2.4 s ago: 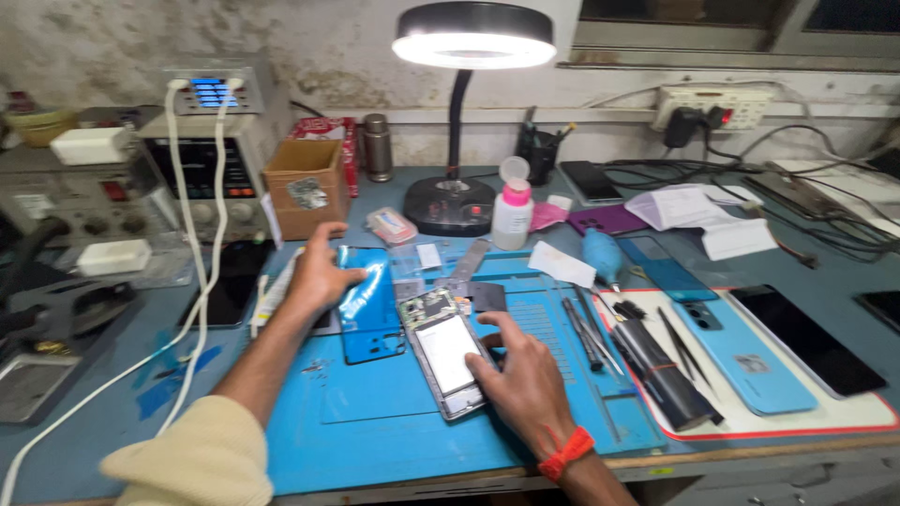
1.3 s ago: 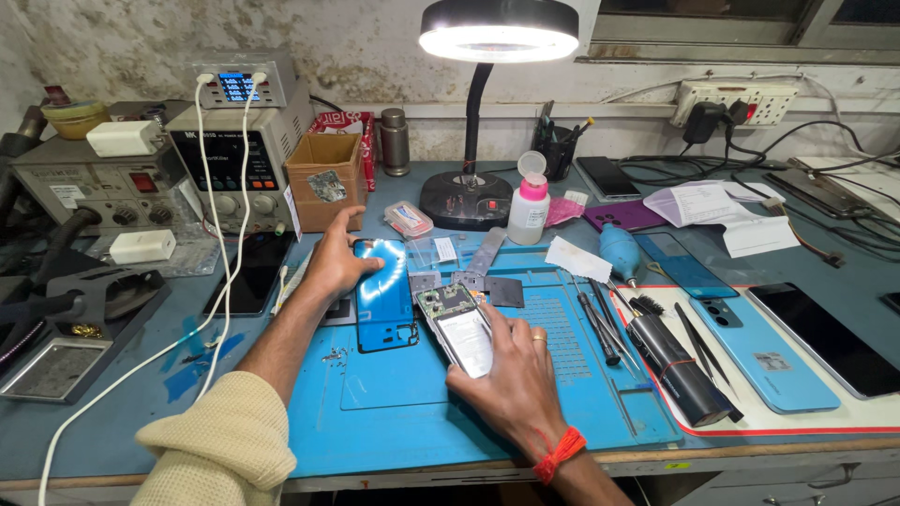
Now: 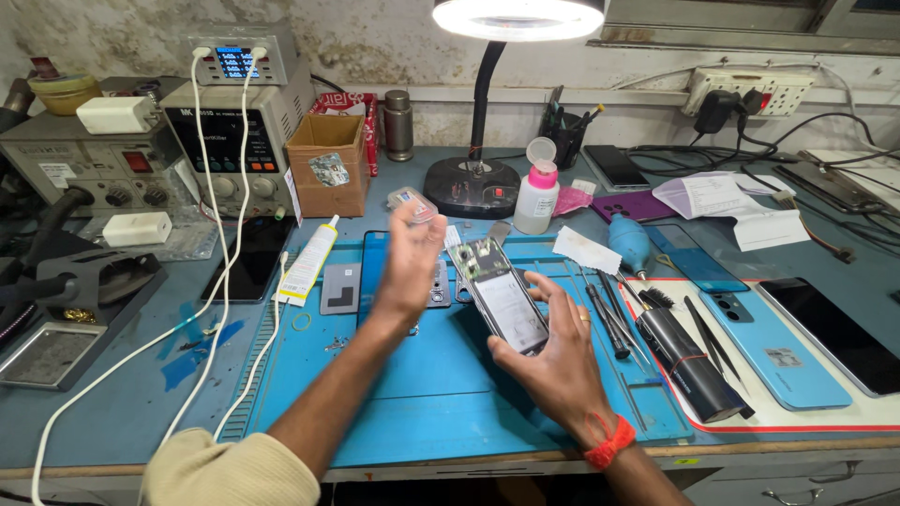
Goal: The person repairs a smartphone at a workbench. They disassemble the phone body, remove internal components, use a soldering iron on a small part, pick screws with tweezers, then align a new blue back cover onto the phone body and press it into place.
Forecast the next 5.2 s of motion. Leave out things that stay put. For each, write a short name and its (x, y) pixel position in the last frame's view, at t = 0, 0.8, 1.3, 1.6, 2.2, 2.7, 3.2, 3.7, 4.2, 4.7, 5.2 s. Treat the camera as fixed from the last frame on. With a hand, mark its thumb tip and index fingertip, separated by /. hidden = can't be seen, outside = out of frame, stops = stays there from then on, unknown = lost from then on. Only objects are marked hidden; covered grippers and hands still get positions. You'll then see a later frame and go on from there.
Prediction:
opened phone body with exposed battery: (502, 299) (473, 307) (473, 306) (473, 307) (473, 306) (475, 306) (479, 306) (479, 306) (480, 308) (485, 308) (489, 307)
left hand: (438, 221)/(420, 203) (429, 243)/(474, 213) (429, 239)/(476, 209) (432, 241)/(477, 210) (433, 239)/(482, 211) (438, 245)/(483, 211) (441, 246)/(487, 214) (441, 246)/(496, 220) (494, 285)/(500, 273) (498, 288)/(504, 276) (505, 292)/(511, 275)
right hand: (495, 347)/(531, 276) (499, 286)/(495, 265) (501, 289)/(497, 266) (496, 284)/(499, 267) (498, 276)/(503, 268) (494, 279)/(498, 266) (501, 277)/(508, 270) (512, 273)/(531, 232) (513, 280)/(514, 240) (512, 280)/(516, 242) (517, 279)/(521, 244)

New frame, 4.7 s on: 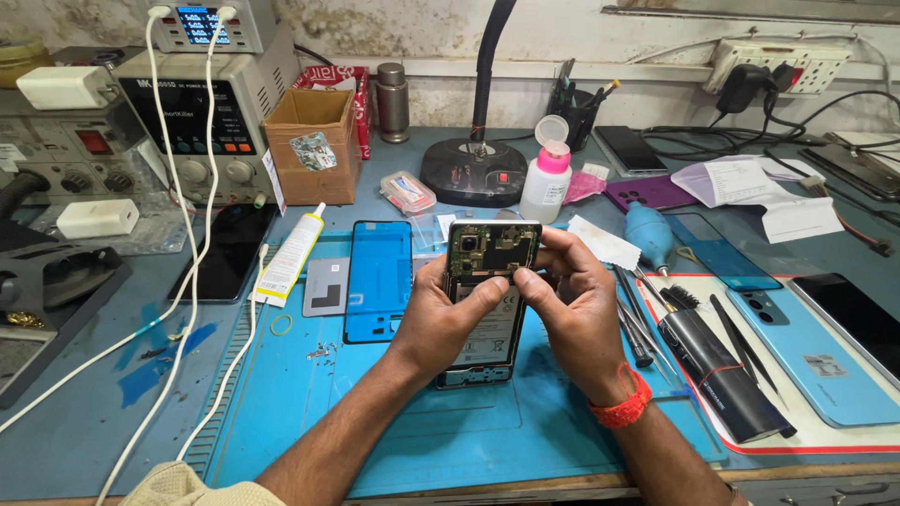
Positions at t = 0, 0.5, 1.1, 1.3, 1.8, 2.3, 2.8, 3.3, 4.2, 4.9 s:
left hand: (503, 283)/(508, 270) (510, 288)/(516, 269) (509, 288)/(515, 271) (506, 290)/(514, 270) (502, 281)/(512, 262) (494, 276)/(503, 253) (492, 284)/(499, 253) (493, 283)/(502, 257) (515, 301)/(520, 262) (506, 314)/(512, 282)
right hand: (519, 275)/(522, 233) (524, 274)/(529, 236) (525, 273)/(530, 238) (527, 278)/(533, 240) (518, 275)/(554, 227) (508, 278)/(510, 256) (502, 270)/(503, 249) (502, 263)/(504, 246) (517, 274)/(522, 252) (506, 278)/(517, 265)

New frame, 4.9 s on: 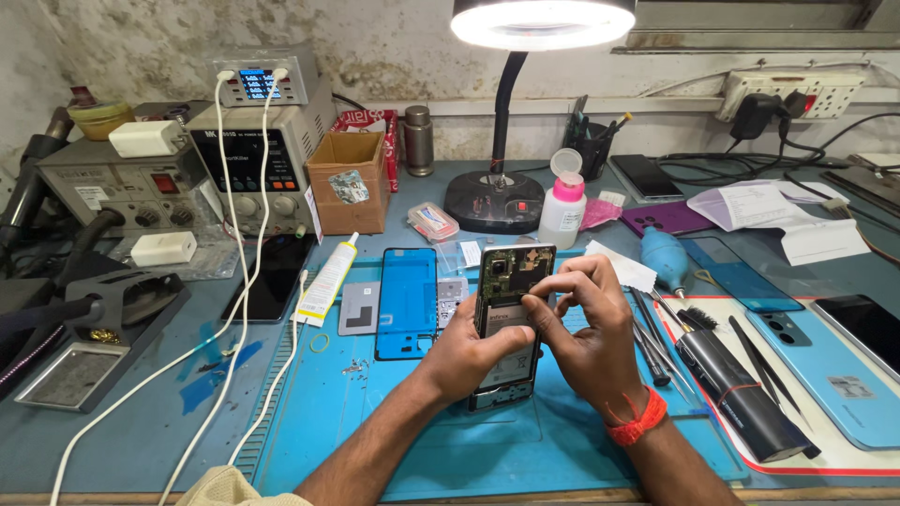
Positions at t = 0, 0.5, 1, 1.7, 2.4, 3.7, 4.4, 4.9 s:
opened phone body with exposed battery: (510, 323) (498, 327) (498, 329) (502, 332) (517, 338) (513, 334) (484, 287) (526, 288)
left hand: (527, 336)/(533, 305) (510, 298)/(525, 290) (509, 298)/(518, 300) (509, 302)/(519, 297) (523, 332)/(531, 316) (510, 315)/(525, 312) (475, 267)/(473, 234) (429, 244)/(445, 202)
right hand: (526, 301)/(536, 288) (546, 291)/(560, 241) (533, 299)/(524, 273) (534, 300)/(523, 280) (536, 310)/(533, 285) (527, 306)/(527, 284) (490, 338)/(513, 263) (522, 344)/(542, 247)

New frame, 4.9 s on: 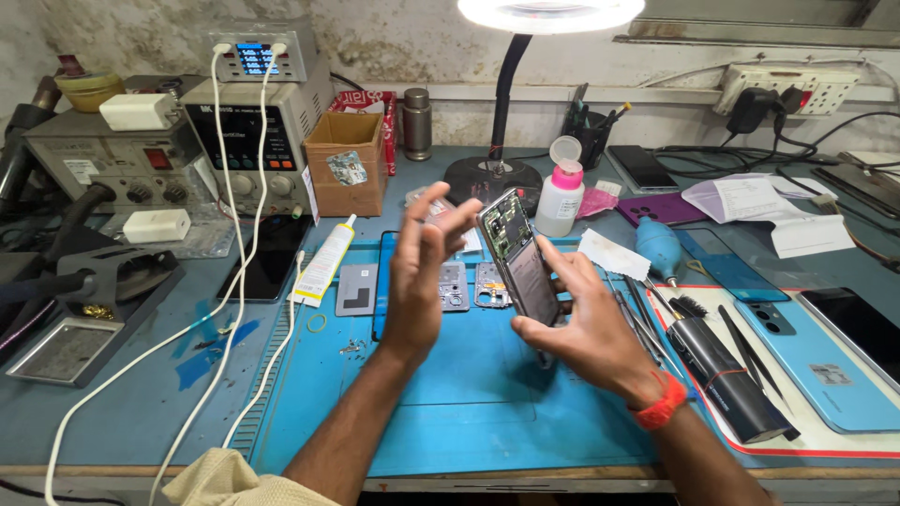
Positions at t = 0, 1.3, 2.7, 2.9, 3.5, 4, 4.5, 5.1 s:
opened phone body with exposed battery: (523, 274) (502, 367) (496, 375) (496, 375) (521, 377) (521, 372) (510, 371) (510, 371)
lavender phone with round camera: (859, 335) (859, 335) outside outside (777, 360) (739, 380) (639, 423) (401, 444)
left hand: (428, 227)/(444, 186) (481, 426)/(480, 341) (460, 430)/(452, 346) (470, 426)/(460, 349) (502, 430)/(516, 352) (508, 423)/(513, 348) (458, 377)/(456, 320) (409, 379)/(407, 349)
right hand: (516, 329)/(539, 234) (530, 398)/(519, 334) outside outside (878, 375)/(725, 360) (816, 389)/(715, 374) (678, 459)/(626, 403) outside/(437, 444)

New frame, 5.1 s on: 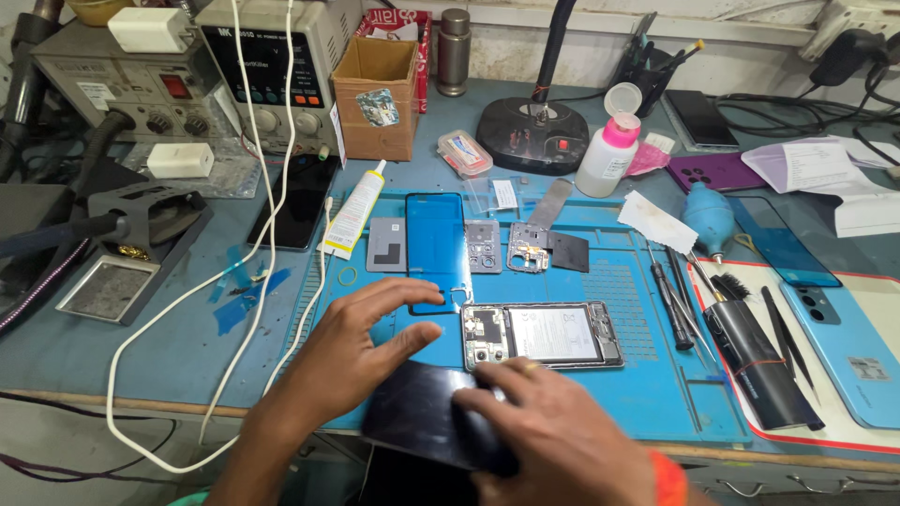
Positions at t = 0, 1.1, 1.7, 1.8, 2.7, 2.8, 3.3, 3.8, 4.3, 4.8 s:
opened phone body with exposed battery: (541, 336) (531, 334) (580, 284) (581, 283) (588, 292) (588, 294) (626, 236) (589, 252) (593, 248) (620, 284)
translucent blue adhesive film: (437, 250) (437, 250) (455, 208) (467, 211) (478, 243) (476, 243) (446, 215) (437, 204) (469, 190) (537, 202)
lavender phone with round camera: (436, 416) (411, 404) stops
left hand: (436, 335)/(434, 304) (383, 459)/(407, 382) (403, 457)/(411, 382) (412, 448)/(413, 369) (500, 266)/(492, 247) (499, 266)/(490, 249) (471, 229)/(455, 215) (453, 187)/(436, 178) (484, 164)/(473, 156) (506, 204)/(506, 140)
right hand: (485, 479)/(459, 393) (524, 379)/(495, 317) (589, 267)/(539, 252) (606, 251)/(539, 254) (618, 240)/(535, 256) (617, 241)/(534, 256) (642, 201)/(589, 197) (561, 261)/(588, 222) (546, 266)/(572, 197) (558, 226)/(554, 206)

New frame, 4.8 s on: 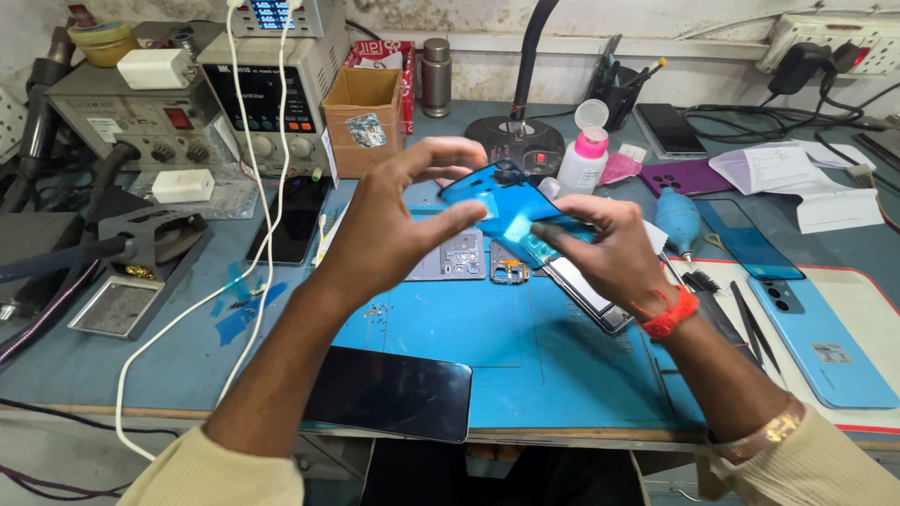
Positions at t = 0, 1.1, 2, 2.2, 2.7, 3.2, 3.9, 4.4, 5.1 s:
translucent blue adhesive film: (515, 211) (565, 208) (581, 250) stops
lavender phone with round camera: (385, 394) (410, 379) (485, 345) (496, 359) (502, 366) (406, 380) (358, 381) (347, 380) (343, 376)
left hand: (484, 213)/(482, 156) (401, 408)/(412, 377) (495, 306)/(506, 294) (524, 335)/(521, 314) (500, 404)/(523, 330) (369, 433)/(419, 363) (309, 431)/(352, 355) (280, 424)/(331, 349) (275, 427)/(337, 339)
right hand: (538, 234)/(534, 216) (614, 230)/(601, 204) (579, 322)/(574, 237) (559, 406)/(524, 316) (568, 413)/(528, 339) (465, 432)/(446, 360) (418, 434)/(400, 367) (422, 429)/(395, 372) (411, 421)/(377, 369)

